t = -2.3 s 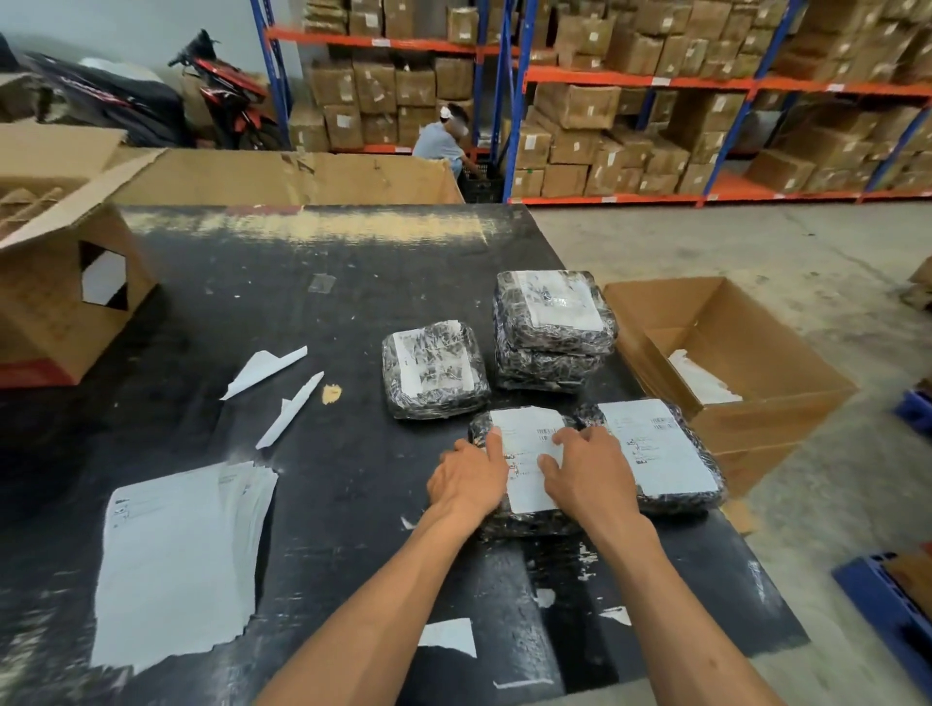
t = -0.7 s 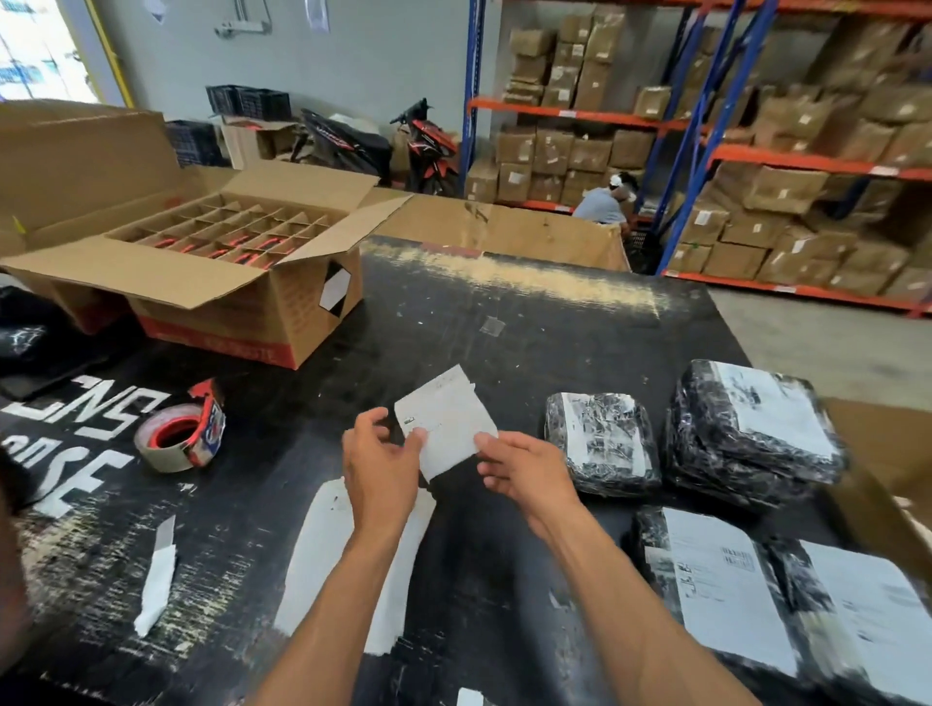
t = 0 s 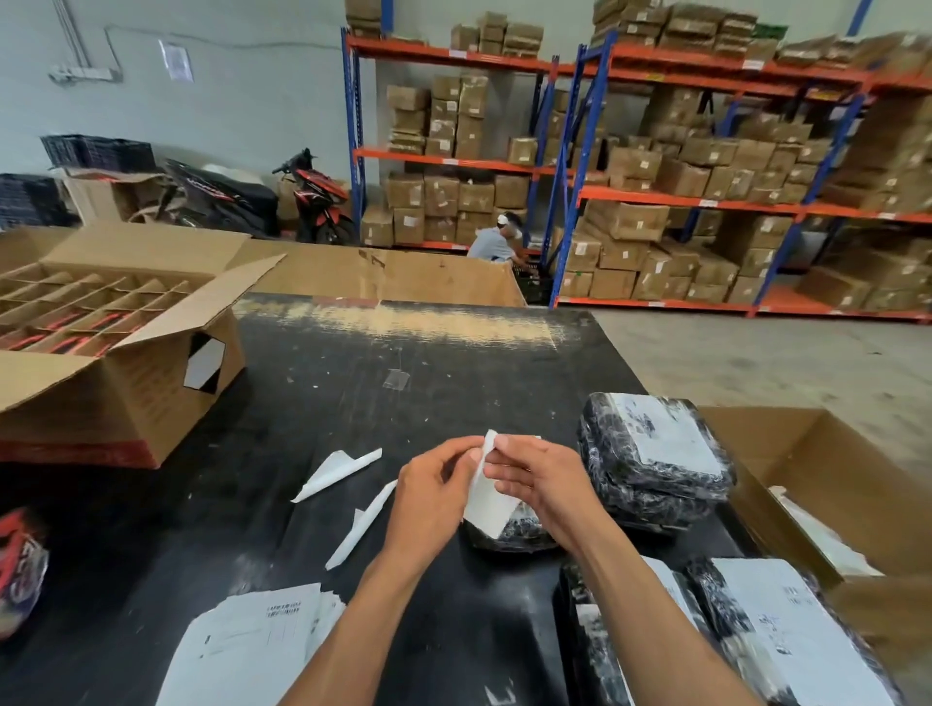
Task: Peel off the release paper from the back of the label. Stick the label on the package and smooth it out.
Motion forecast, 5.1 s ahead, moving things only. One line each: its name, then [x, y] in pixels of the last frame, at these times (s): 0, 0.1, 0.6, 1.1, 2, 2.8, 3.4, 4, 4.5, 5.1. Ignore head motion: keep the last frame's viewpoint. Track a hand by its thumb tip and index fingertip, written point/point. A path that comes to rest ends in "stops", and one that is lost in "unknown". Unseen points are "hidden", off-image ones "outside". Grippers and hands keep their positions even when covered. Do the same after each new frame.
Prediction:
white shipping label: [492, 491] [494, 488] [481, 502] [462, 479] [338, 352] [483, 413] [523, 452] [522, 469] [521, 474] [518, 478]
curled white release paper: hidden hidden hidden hidden [399, 487] [370, 550] stops
left hand: [474, 451]/[492, 440] [470, 448]/[488, 437] [468, 449]/[473, 451] [423, 438]/[421, 473] [281, 309]/[303, 332] [503, 436]/[501, 427] [486, 449]/[489, 440] [485, 465]/[491, 455] [482, 473]/[487, 463] [486, 475]/[488, 467]
right hand: [496, 441]/[487, 446] [490, 438]/[484, 443] [474, 445]/[464, 448] [473, 459]/[467, 472] [410, 472]/[416, 483] [511, 409]/[505, 413] [552, 463]/[563, 451] [564, 476]/[560, 463] stops

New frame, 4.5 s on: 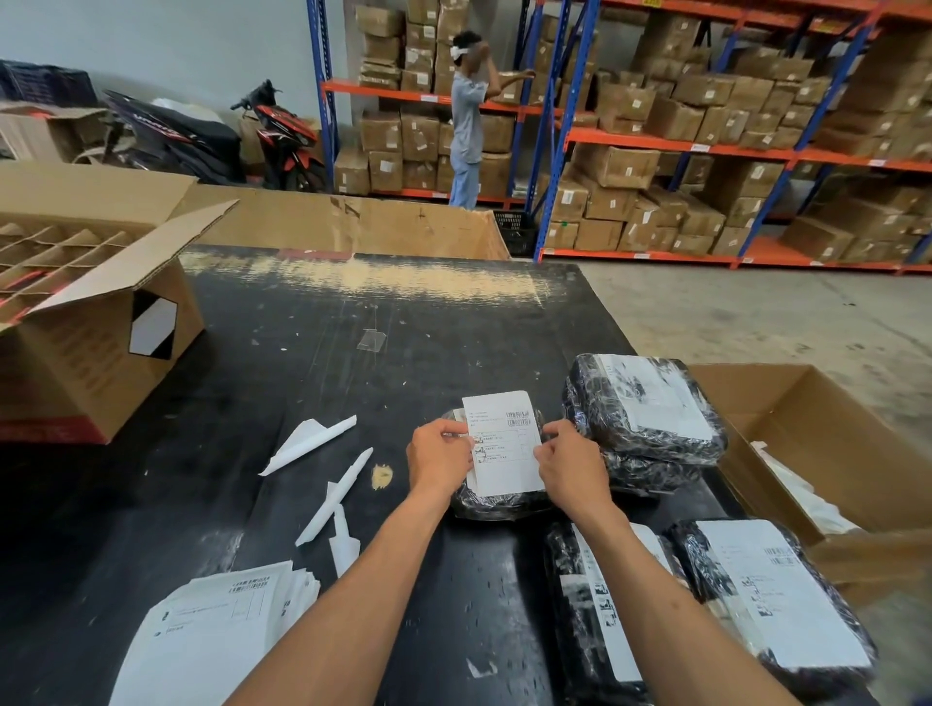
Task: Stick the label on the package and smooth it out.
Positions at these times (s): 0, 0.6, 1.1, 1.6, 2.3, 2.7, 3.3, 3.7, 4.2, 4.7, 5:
small black plastic-wrapped package: [499, 467] [499, 467] [499, 467] [493, 454] [493, 455] [446, 471] [442, 472] [446, 470] [446, 468] [507, 519] [646, 599]
white shipping label: [504, 443] [501, 446] [500, 444] [497, 443] [495, 447] [449, 459] [446, 460] [450, 461] [448, 459] [511, 500] [646, 574]
left hand: [463, 441]/[468, 431] [467, 442]/[470, 434] [454, 439]/[450, 432] [452, 449]/[451, 438] [447, 445]/[448, 433] [425, 460]/[391, 448] [433, 437]/[388, 452] [422, 413]/[388, 445] [395, 414]/[386, 441] [455, 448]/[432, 473] [564, 495]/[519, 497]
right hand: [546, 444]/[543, 435] [548, 447]/[545, 436] [504, 478]/[495, 458] [479, 444]/[471, 419] [520, 427]/[543, 412] [465, 448]/[500, 437] [461, 430]/[496, 445] [476, 402]/[505, 422] [498, 410]/[504, 427] [538, 462]/[562, 491] [661, 517]/[697, 556]

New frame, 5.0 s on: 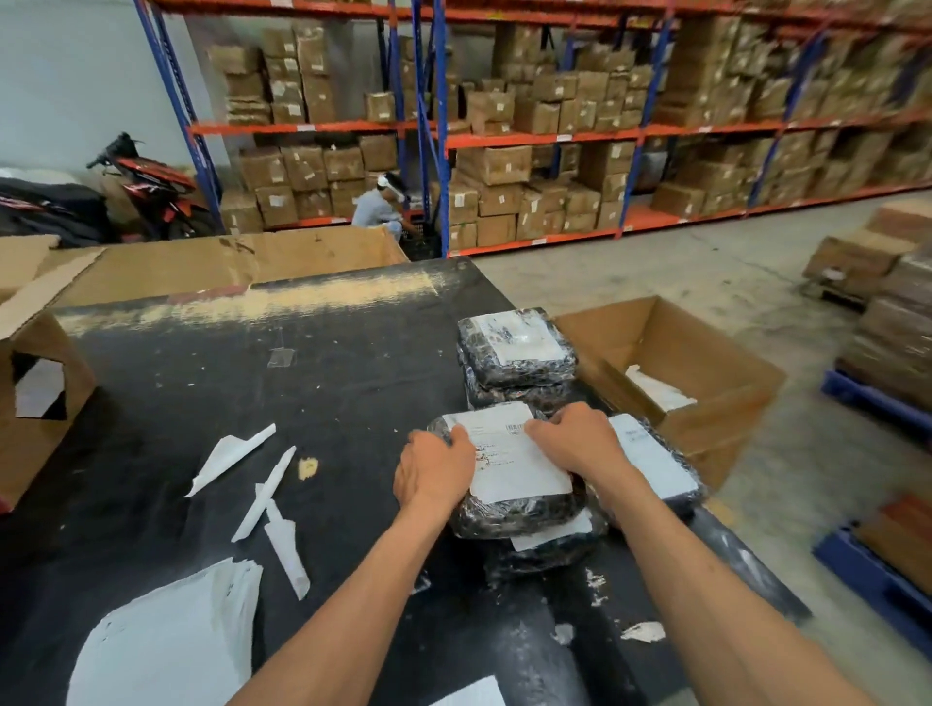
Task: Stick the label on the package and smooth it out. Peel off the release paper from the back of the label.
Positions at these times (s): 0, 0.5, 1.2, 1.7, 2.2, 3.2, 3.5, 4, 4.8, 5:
small black plastic-wrapped package: [507, 469] [638, 435] [632, 433] [623, 437] stops
white shipping label: [505, 453] [640, 420] [634, 424] [626, 423] stops
white shipping label: hidden hidden hidden [169, 693] [178, 679] [266, 461] [357, 429] [365, 417] [345, 404] [295, 401]
left hand: [452, 426]/[422, 442] [610, 406]/[588, 429] [609, 410]/[585, 438] [392, 434]/[397, 441] [134, 643]/[84, 664] [268, 454]/[232, 456] [330, 419]/[328, 393] [338, 389]/[348, 375] [299, 398]/[312, 401] [234, 396]/[241, 396]
right hand: [531, 423]/[558, 442] [652, 394]/[663, 412] [646, 392]/[669, 395] [464, 410]/[483, 436] [180, 609]/[253, 609] [311, 457]/[312, 463] [346, 409]/[348, 418] [354, 380]/[346, 389] [353, 399]/[354, 410] [370, 409]/[373, 421]

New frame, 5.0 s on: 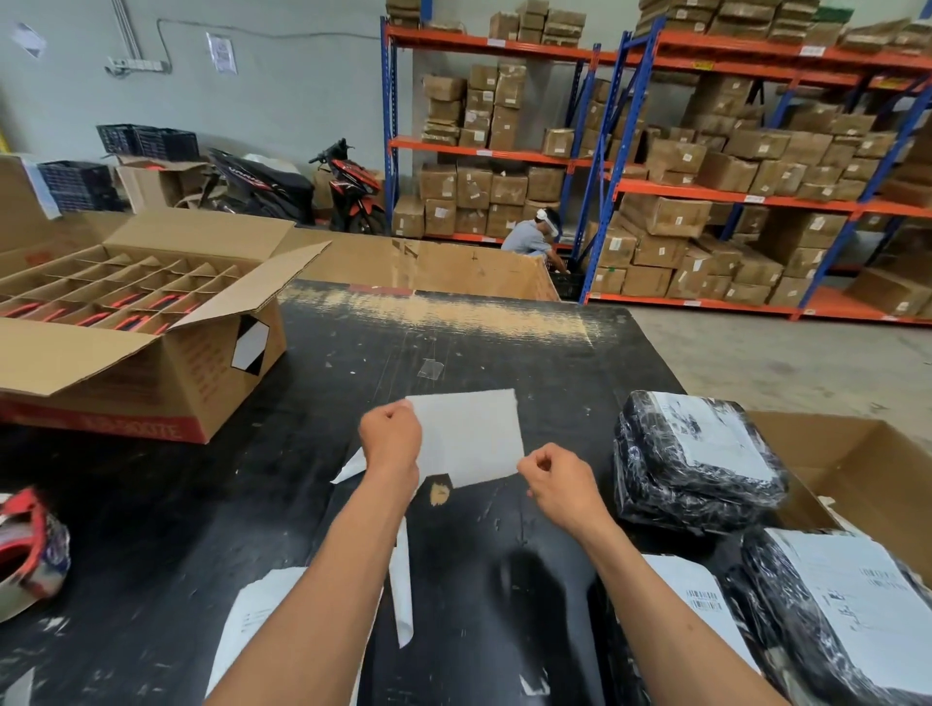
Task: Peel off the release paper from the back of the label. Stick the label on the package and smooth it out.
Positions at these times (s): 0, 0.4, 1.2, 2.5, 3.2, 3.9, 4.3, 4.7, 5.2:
white shipping label: [463, 435] [363, 368] [497, 409] [730, 412] [717, 425] [713, 431] stops
curled white release paper: hidden [489, 466] hidden [424, 499] stops
left hand: [406, 409]/[415, 412] [300, 348]/[307, 344] [487, 414]/[493, 417] [679, 412]/[685, 394] [670, 430]/[671, 409] [674, 427]/[662, 406] [671, 426]/[655, 402] [660, 419]/[663, 427] [647, 425]/[647, 418]
right hand: [526, 462]/[525, 476] [520, 470]/[528, 492] [498, 388]/[486, 418] [765, 445]/[761, 416] [752, 456]/[754, 427] [730, 408]/[733, 395] [738, 387]/[739, 369] [707, 445]/[682, 423] [653, 389]/[647, 389]

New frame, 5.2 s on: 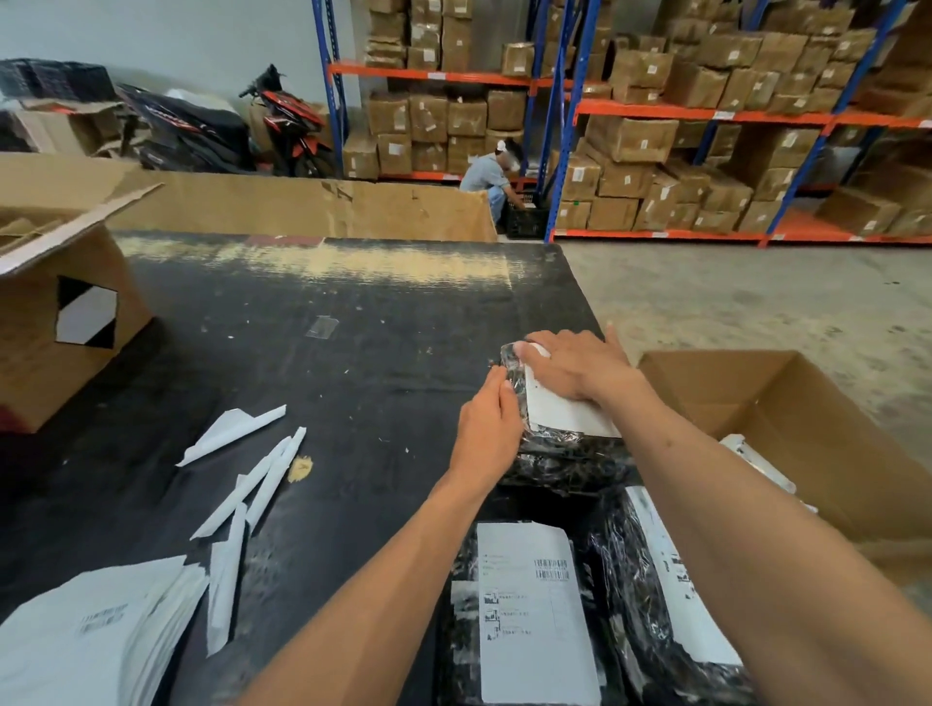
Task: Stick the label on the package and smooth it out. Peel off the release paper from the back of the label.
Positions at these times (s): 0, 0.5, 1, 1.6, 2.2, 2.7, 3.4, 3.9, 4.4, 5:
black plastic-wrapped package: [565, 405] [560, 401] [567, 400] [557, 401] [639, 489] [791, 602] [797, 632] [374, 648] stops
white shipping label: [565, 393] [564, 386] [571, 387] [563, 397] [632, 469] [776, 571] [781, 588] [579, 560] stops
white shipping label: hidden hidden hidden hidden hidden hidden hidden outside outside [147, 547]
left hand: [504, 382]/[513, 372] [530, 386]/[495, 367] [546, 370]/[509, 369] [547, 327]/[512, 352] [554, 356]/[517, 387] [691, 472]/[609, 465] [666, 468]/[592, 465] [252, 459]/[245, 448] [45, 634]/[7, 638] [174, 518]/[176, 520]
right hand: [522, 339]/[529, 338] [583, 360]/[616, 341] [582, 371]/[610, 372] [610, 334]/[617, 366] [632, 370]/[665, 387] [750, 472]/[796, 480] [735, 472]/[804, 454] [361, 467]/[364, 475] [74, 669]/[141, 644] [203, 491]/[219, 491]

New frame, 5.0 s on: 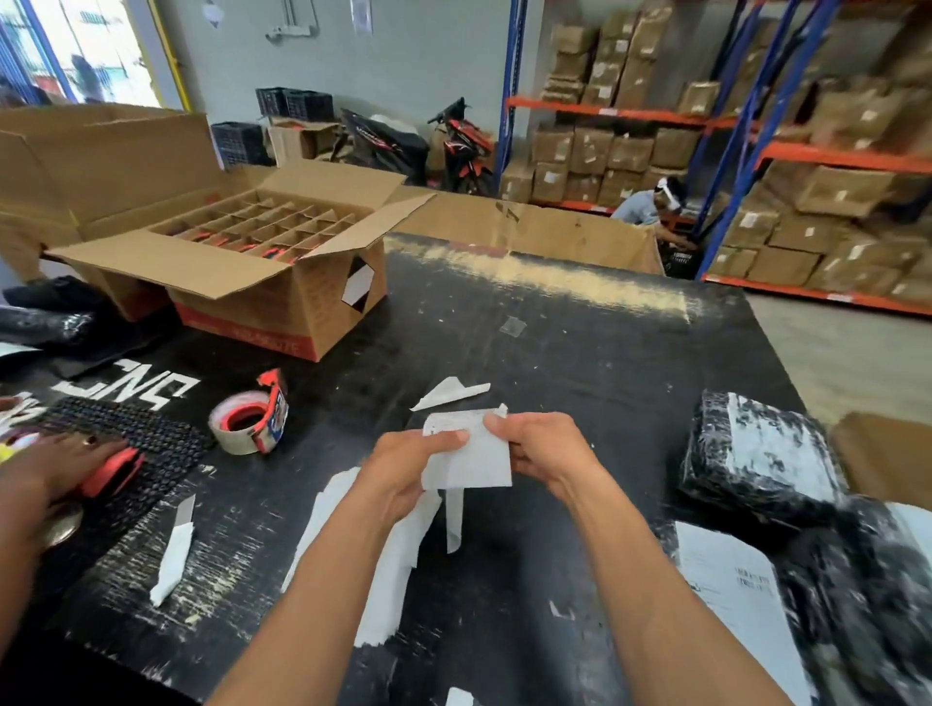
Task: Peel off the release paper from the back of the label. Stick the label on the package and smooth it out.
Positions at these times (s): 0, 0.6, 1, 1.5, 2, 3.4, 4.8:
white shipping label: [467, 448] [565, 393] [584, 416] [592, 417] [577, 430] [498, 321] [791, 416]
left hand: [465, 437]/[453, 441] [547, 375]/[499, 355] [562, 372]/[574, 365] [575, 373]/[587, 368] [573, 377]/[588, 381] [457, 287]/[466, 290] [737, 415]/[757, 407]
right hand: [485, 423]/[485, 428] [580, 381]/[571, 391] [577, 380]/[575, 368] [587, 379]/[588, 368] [578, 383]/[600, 378] [535, 391]/[533, 390] [819, 448]/[832, 439]

